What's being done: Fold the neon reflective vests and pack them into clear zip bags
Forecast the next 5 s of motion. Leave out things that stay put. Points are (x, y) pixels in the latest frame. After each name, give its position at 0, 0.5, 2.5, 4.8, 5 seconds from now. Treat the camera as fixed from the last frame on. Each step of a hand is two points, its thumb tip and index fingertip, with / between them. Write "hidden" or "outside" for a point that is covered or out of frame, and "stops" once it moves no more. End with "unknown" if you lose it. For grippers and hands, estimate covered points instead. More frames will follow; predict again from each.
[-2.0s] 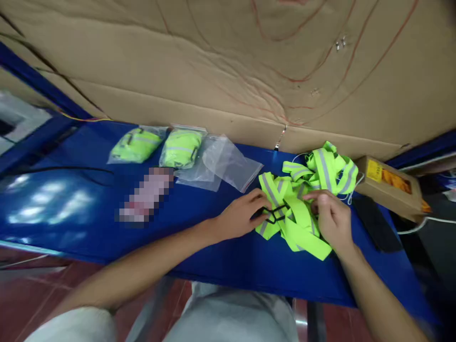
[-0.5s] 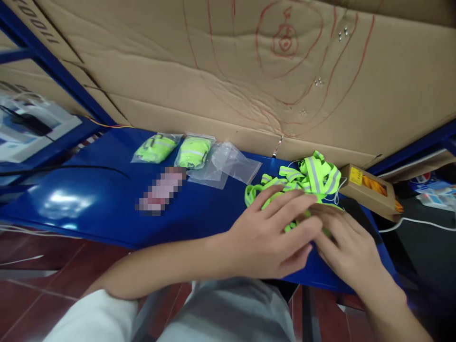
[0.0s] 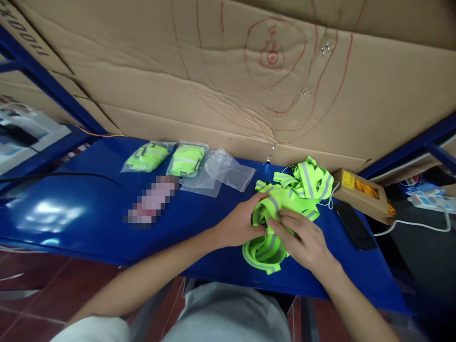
neon reflective strap vest with black buckle: (271, 226) (260, 234) (270, 229) hidden hidden
left hand: (274, 234)/(273, 202) (267, 216)/(262, 198) (191, 183)/(199, 176) unknown
right hand: (280, 229)/(264, 224) (283, 207)/(279, 202) unknown

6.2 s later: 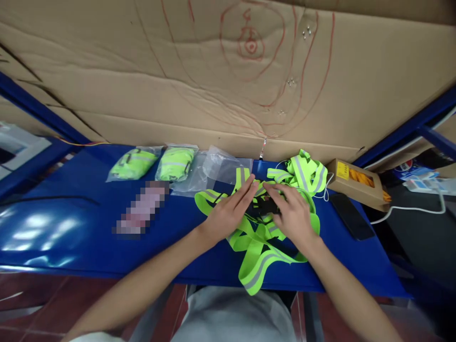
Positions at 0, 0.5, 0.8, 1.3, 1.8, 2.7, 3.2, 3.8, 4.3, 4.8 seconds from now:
neon reflective strap vest with black buckle: (261, 224) (256, 226) (255, 225) (256, 226) (256, 222) (246, 243) (243, 266) (252, 230) (257, 228) (257, 235)
left hand: (236, 203)/(259, 182) (234, 205)/(253, 184) (237, 207)/(258, 188) (240, 209)/(259, 190) (247, 237)/(250, 181) (226, 271)/(239, 251) (219, 292)/(246, 263) (236, 222)/(248, 236) (254, 235)/(264, 239) unknown
right hand: (281, 206)/(264, 185) (279, 212)/(265, 188) (280, 212)/(267, 189) (271, 213)/(261, 190) (274, 212)/(268, 195) (264, 216)/(252, 185) unknown

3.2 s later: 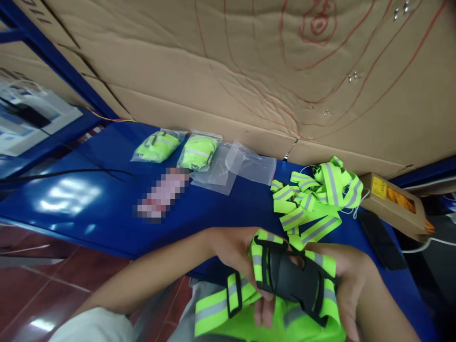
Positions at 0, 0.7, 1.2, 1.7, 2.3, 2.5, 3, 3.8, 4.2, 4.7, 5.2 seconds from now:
neon reflective strap vest with black buckle: (279, 290) (285, 245) (289, 243) (286, 249) (279, 239) (274, 238) (275, 248) (270, 245) (272, 240) stops
left hand: (258, 323)/(278, 284) (272, 236)/(279, 250) (288, 252)/(294, 255) unknown

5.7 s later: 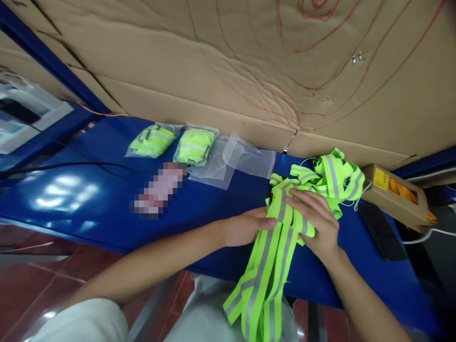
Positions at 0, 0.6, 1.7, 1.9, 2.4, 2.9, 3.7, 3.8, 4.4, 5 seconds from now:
neon reflective strap vest with black buckle: (276, 237) (274, 234) (274, 226) (275, 223) (280, 221) (274, 222) (273, 208) stops
left hand: (280, 225)/(295, 223) (283, 228)/(288, 204) (280, 220)/(277, 196) (277, 218)/(285, 204) (285, 238)/(287, 220) (286, 238)/(287, 217) (274, 224)/(277, 194) (277, 221)/(277, 196) (280, 209)/(273, 181) (286, 220)/(283, 197)
right hand: (288, 218)/(285, 200) (279, 221)/(274, 200) (278, 214)/(279, 197) (284, 212)/(283, 197) (287, 214)/(294, 194) (287, 220)/(282, 209) unknown

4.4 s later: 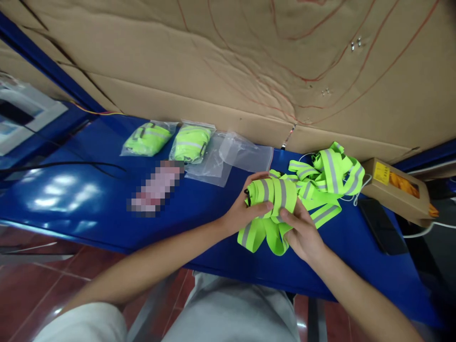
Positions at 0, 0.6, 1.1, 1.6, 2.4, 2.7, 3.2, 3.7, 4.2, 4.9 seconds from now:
neon reflective strap vest with black buckle: (270, 204) (273, 202) (274, 215) (276, 211) (283, 209) (274, 202) (282, 209) (284, 204) (292, 191) (291, 201)
clear zip bag: (247, 153) (247, 153) (247, 153) (247, 153) (247, 153) (247, 153) (247, 153) (247, 153) (250, 172) (240, 192)
left hand: (277, 205)/(270, 177) (283, 216)/(281, 194) (285, 229)/(288, 207) (285, 230)/(279, 190) (273, 214)/(277, 186) (276, 204)/(270, 181) (284, 228)/(282, 188) (274, 182)/(280, 164) (260, 198)/(265, 162) (272, 220)/(280, 182)
right hand: (279, 207)/(281, 181) (281, 209)/(279, 182) (288, 208)/(289, 193) (277, 211)/(280, 188) (282, 219)/(275, 204) (281, 215)/(283, 191) (279, 211)/(280, 186) (290, 199)/(286, 181) (307, 181)/(314, 177) (283, 201)/(289, 185)

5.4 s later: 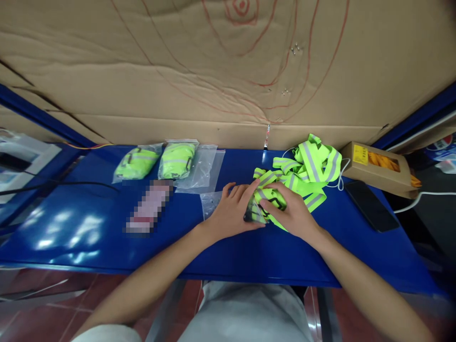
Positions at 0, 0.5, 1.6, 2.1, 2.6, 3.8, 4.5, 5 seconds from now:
neon reflective strap vest with black buckle: (265, 203) (263, 208) (240, 213) (227, 217) (223, 233) (220, 215) (226, 225) (227, 235)
clear zip bag: (227, 205) (227, 210) (230, 211) (228, 218) (228, 228) (224, 208) (230, 217) (233, 226)
left hand: (264, 227)/(259, 180) (267, 230)/(267, 186) (257, 224)/(280, 199) (265, 214)/(280, 183) (246, 218)/(246, 211) (230, 174)/(236, 183) (241, 187)/(247, 195) (247, 194)/(252, 205)
right hand: (262, 201)/(263, 190) (261, 203)/(261, 189) (259, 214)/(261, 209) (267, 205)/(248, 210) (249, 233)/(249, 228) (255, 205)/(261, 213) (254, 210)/(264, 219) (254, 211)/(266, 223)

